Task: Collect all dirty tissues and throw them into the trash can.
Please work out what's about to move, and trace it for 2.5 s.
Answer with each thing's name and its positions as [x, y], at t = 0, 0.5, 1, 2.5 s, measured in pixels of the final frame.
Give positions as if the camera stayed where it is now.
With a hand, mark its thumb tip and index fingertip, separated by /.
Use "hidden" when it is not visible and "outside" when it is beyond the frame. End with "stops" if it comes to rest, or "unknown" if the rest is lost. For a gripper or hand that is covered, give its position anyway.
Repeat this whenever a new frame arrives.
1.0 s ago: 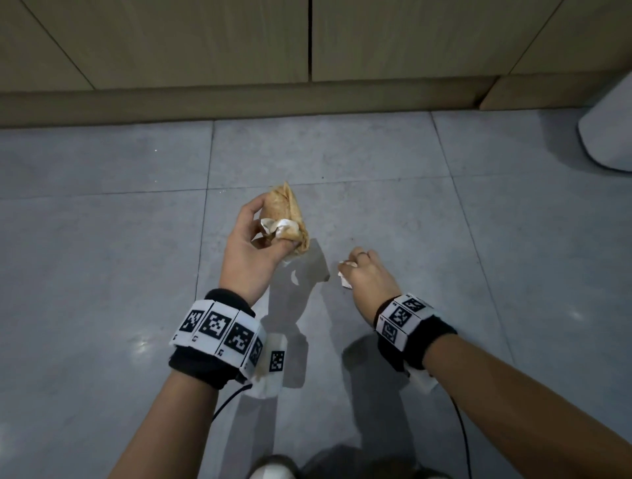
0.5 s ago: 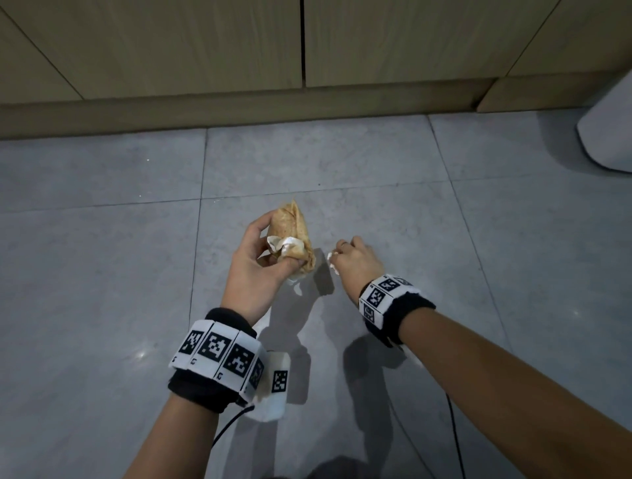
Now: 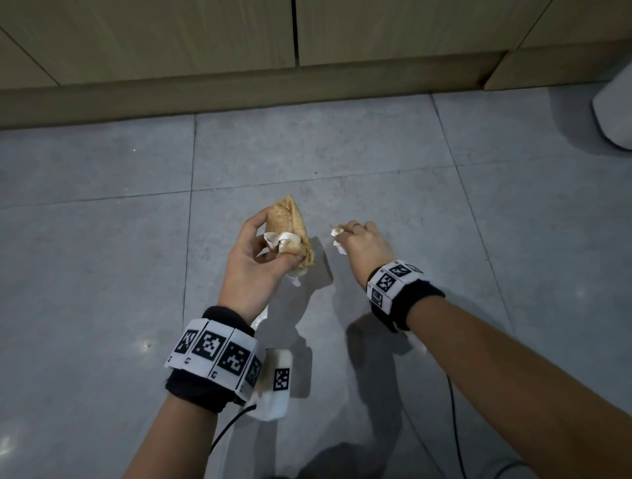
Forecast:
bunch of brown-stained tissues: [288, 235] [292, 238] [320, 239] [363, 244]
small crumpled white tissue: [340, 240] [381, 232] [407, 235] hidden
left hand: [299, 257]/[280, 210] [302, 259]/[284, 213] [329, 261]/[314, 212] [365, 262]/[364, 231]
right hand: [353, 238]/[337, 227] [385, 236]/[375, 225] [414, 237]/[403, 224] [373, 249]/[344, 244]

